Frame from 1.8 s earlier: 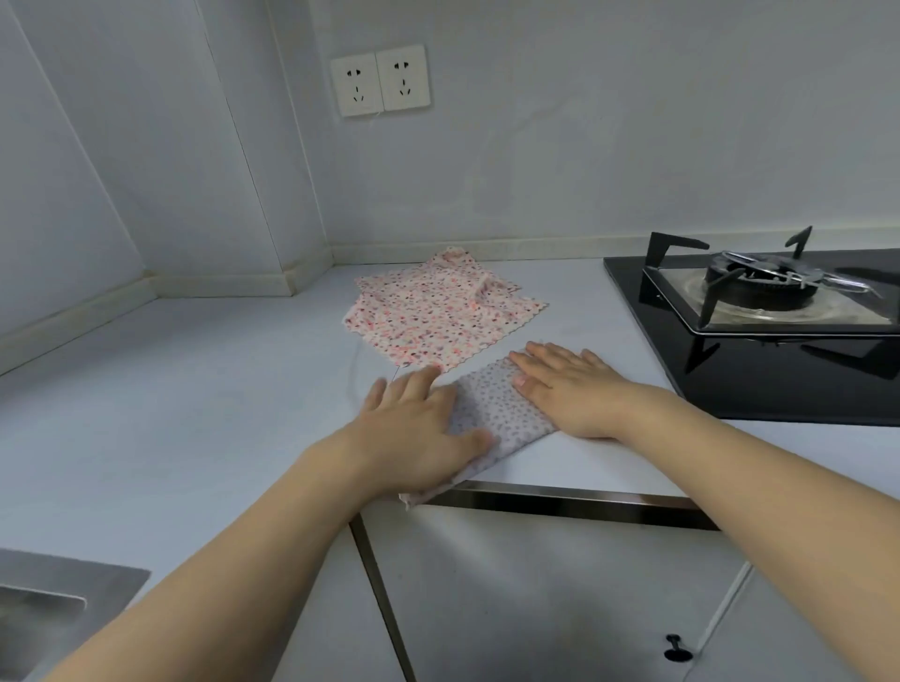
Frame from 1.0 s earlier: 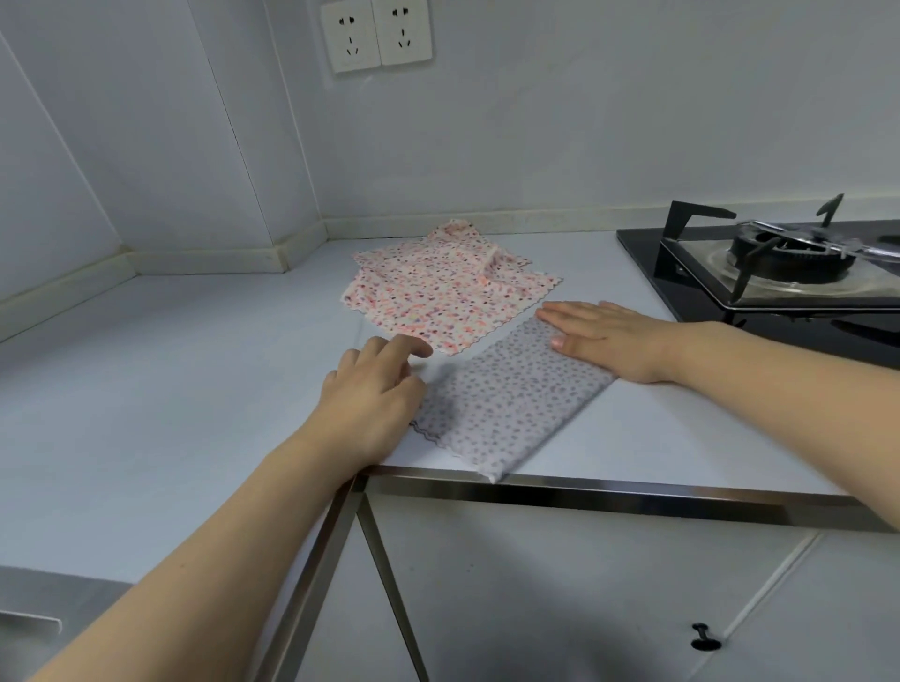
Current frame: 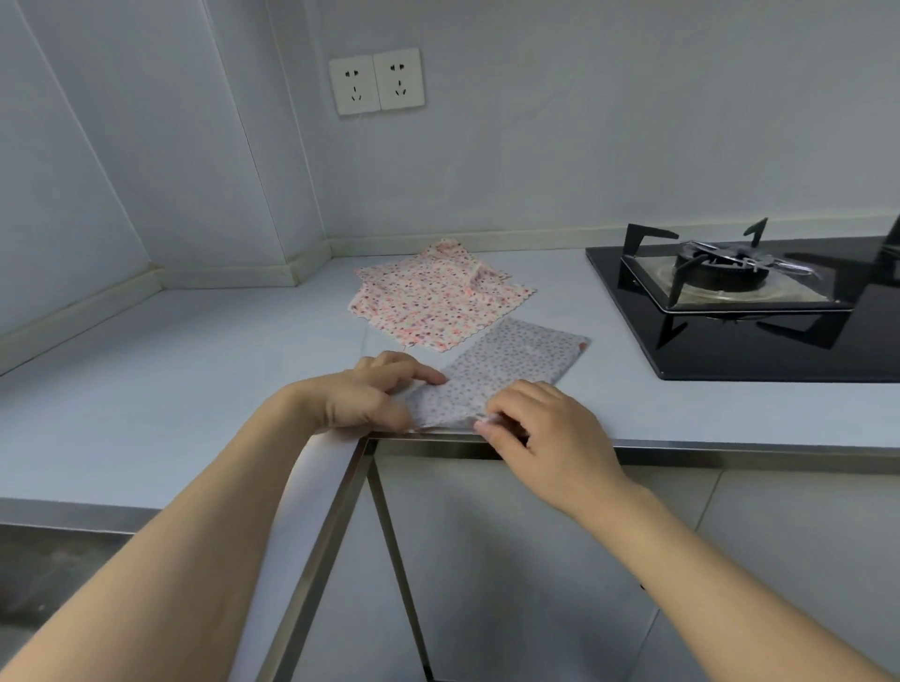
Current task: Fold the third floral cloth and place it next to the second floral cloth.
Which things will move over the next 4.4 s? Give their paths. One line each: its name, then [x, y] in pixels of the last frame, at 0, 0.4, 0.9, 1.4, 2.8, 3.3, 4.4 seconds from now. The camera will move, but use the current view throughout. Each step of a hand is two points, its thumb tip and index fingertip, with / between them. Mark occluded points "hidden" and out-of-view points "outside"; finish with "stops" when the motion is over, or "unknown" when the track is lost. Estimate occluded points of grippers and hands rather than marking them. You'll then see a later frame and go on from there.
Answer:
lavender floral cloth: [495, 370] [498, 378] [538, 362] [530, 365] [538, 366] [524, 366] [534, 345]
left hand: [407, 432]/[455, 385] [460, 381]/[466, 381] [509, 336]/[499, 347] [505, 335]/[496, 345] [532, 355]/[504, 377] [522, 396]/[487, 356] [512, 300]/[511, 312]
right hand: [482, 422]/[495, 428] [529, 371]/[540, 380] [581, 336]/[584, 342] [573, 339]/[575, 336] [567, 335]/[576, 351] [529, 386]/[544, 360] [576, 295]/[569, 305]

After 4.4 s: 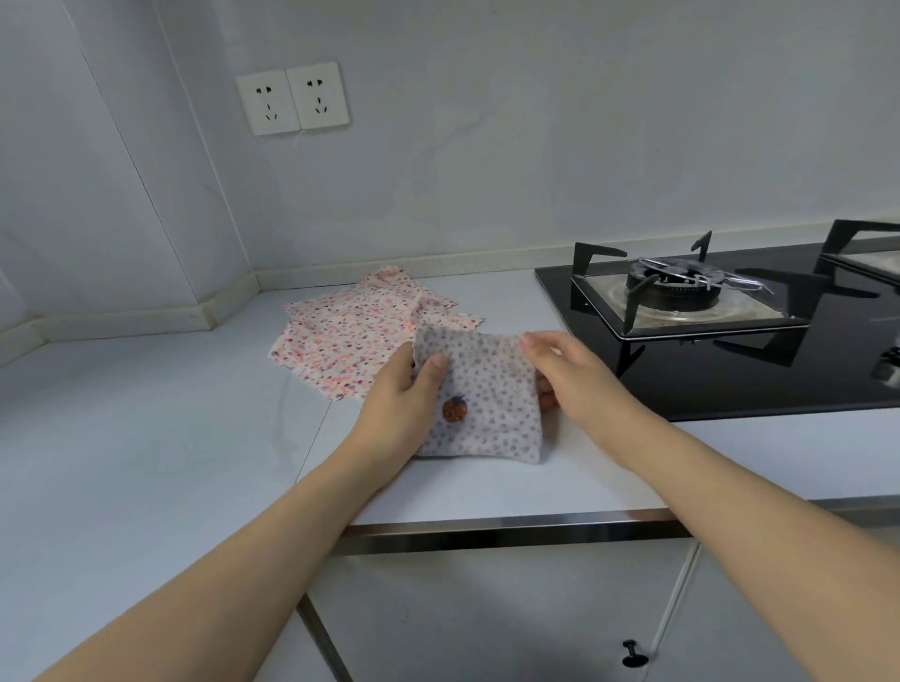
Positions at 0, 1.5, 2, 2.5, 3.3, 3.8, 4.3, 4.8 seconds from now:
lavender floral cloth: [478, 394] [559, 284] [832, 58] outside outside outside outside outside
left hand: [447, 344]/[449, 357] [532, 265]/[552, 273] [779, 9]/[742, 68] outside outside outside outside outside
right hand: [522, 332]/[517, 341] [603, 226]/[588, 238] outside/[893, 8] outside outside outside outside outside

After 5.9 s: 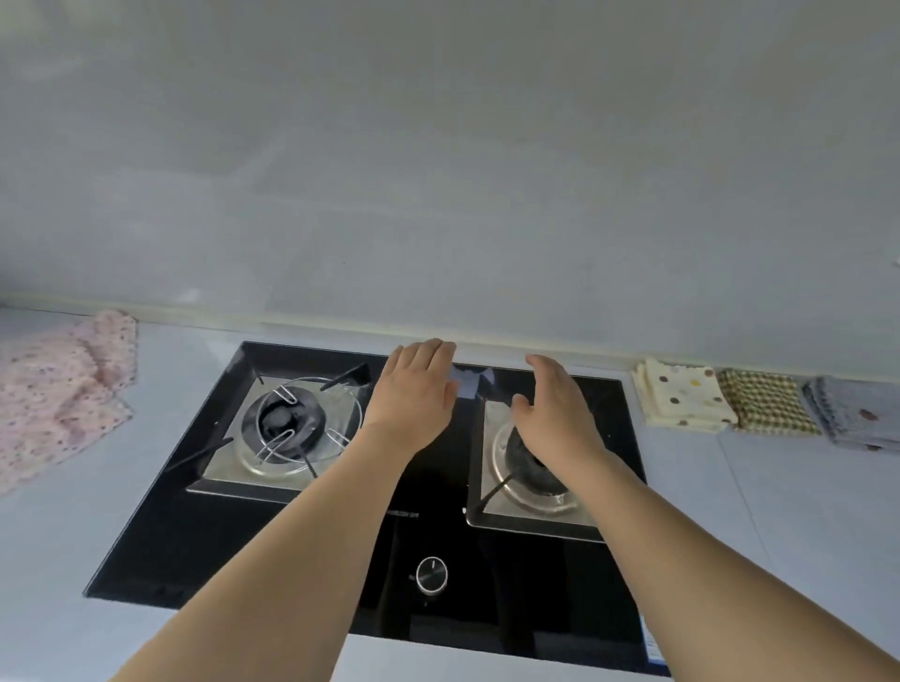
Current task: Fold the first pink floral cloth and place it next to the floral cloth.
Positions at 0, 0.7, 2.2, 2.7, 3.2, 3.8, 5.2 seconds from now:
pink floral cloth: [49, 404] [49, 404] outside outside [71, 476] [88, 487] [71, 516]
left hand: [454, 378]/[450, 342] [17, 423]/[18, 390] outside outside outside outside outside
right hand: [516, 391]/[528, 350] [152, 404]/[165, 375] outside outside outside [58, 554]/[59, 540] outside/[12, 547]

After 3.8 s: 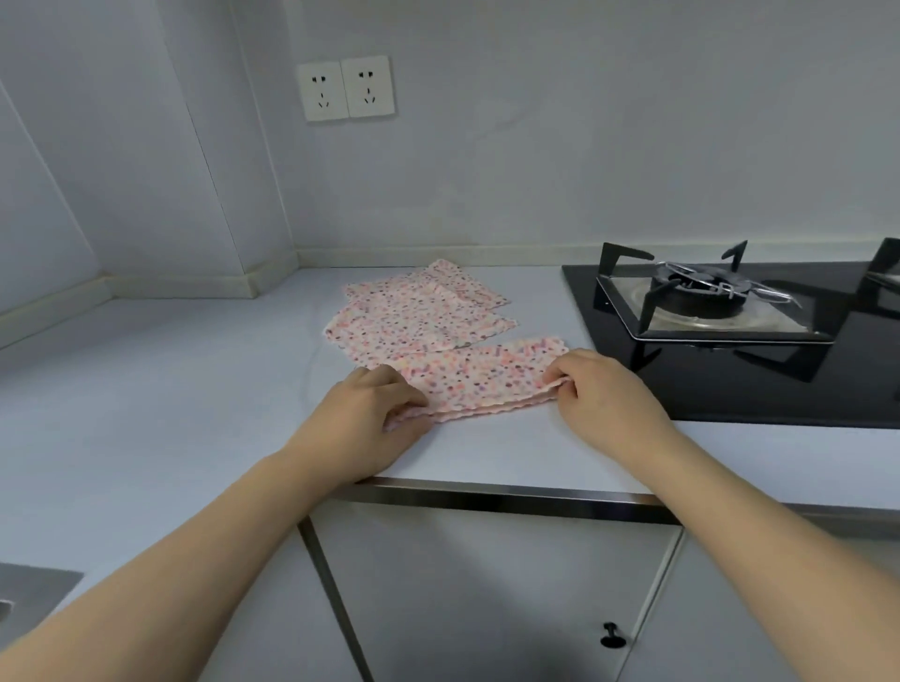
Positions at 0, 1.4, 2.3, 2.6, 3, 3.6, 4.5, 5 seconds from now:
pink floral cloth: [475, 380] [497, 387] [463, 423] [459, 412] [475, 401] [487, 397] [497, 406] [510, 413]
left hand: [430, 414]/[428, 404] [397, 357]/[383, 366] [402, 402]/[392, 403] [368, 438]/[403, 400] [363, 496]/[404, 432] [462, 352]/[451, 371] [461, 356]/[462, 345] [498, 402]/[506, 367]
right hand: [568, 375]/[544, 374] [564, 302]/[587, 316] [488, 361]/[492, 332] [419, 460]/[454, 375] [440, 461]/[459, 475] [555, 370]/[561, 386] [504, 422]/[546, 371] [506, 434]/[554, 367]

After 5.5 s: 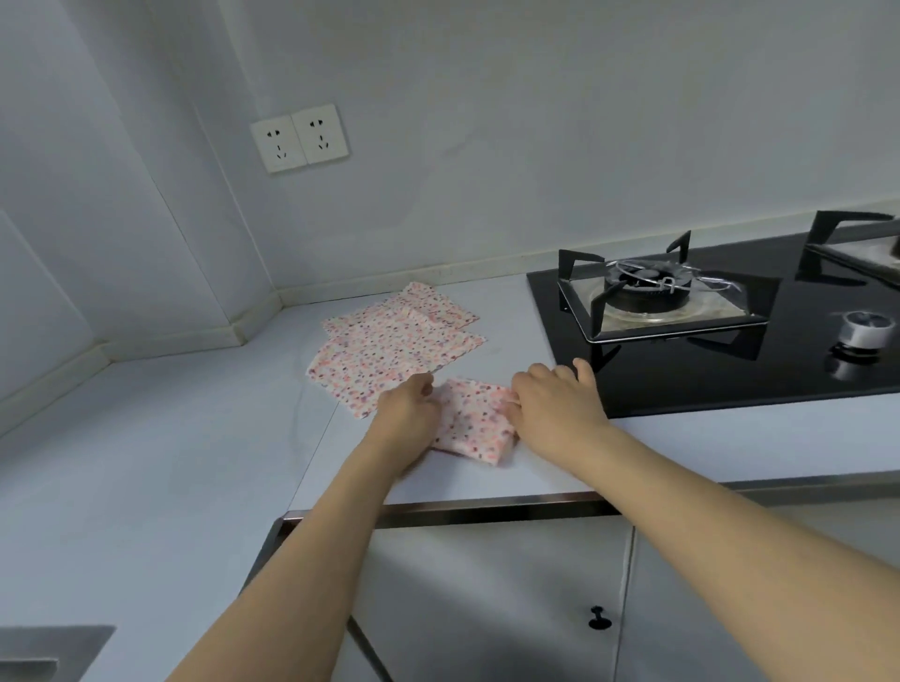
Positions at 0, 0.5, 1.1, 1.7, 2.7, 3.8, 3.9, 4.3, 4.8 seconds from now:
pink floral cloth: [471, 419] [498, 421] [510, 303] [670, 87] outside outside outside outside outside
left hand: [438, 400]/[434, 377] [496, 386]/[488, 396] [482, 259]/[472, 250] [614, 18]/[617, 31] outside outside outside outside outside
right hand: [498, 393]/[514, 392] [530, 398]/[514, 368] [524, 263]/[530, 246] [705, 23]/[719, 35] outside outside outside outside outside

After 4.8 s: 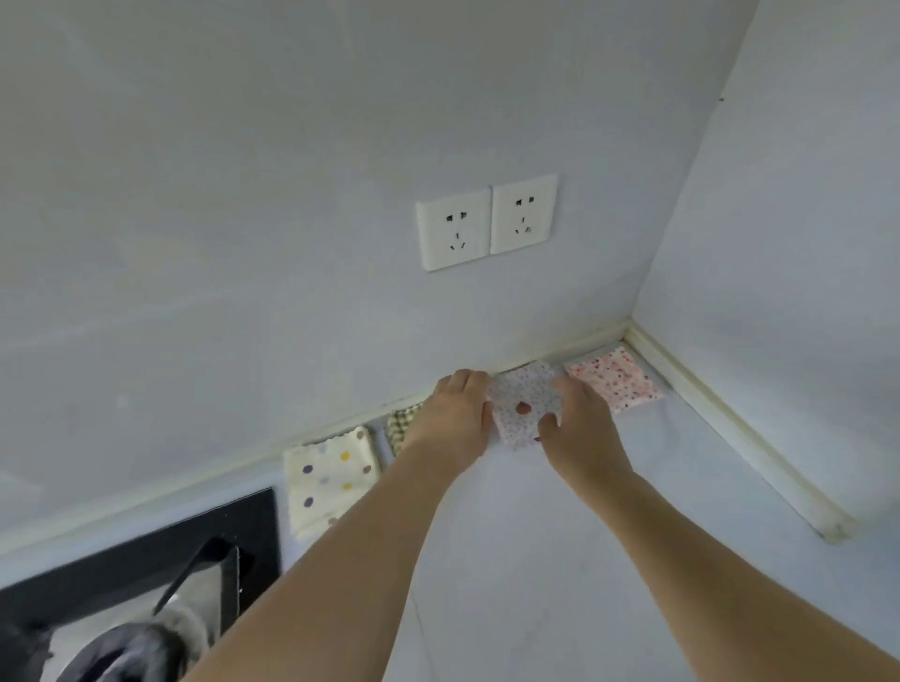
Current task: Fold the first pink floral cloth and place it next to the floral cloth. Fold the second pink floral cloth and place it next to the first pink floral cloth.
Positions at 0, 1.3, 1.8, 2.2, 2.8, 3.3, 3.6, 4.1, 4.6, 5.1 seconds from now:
left hand: [486, 397]/[484, 378] outside unknown
right hand: [551, 416]/[552, 380] outside outside outside unknown

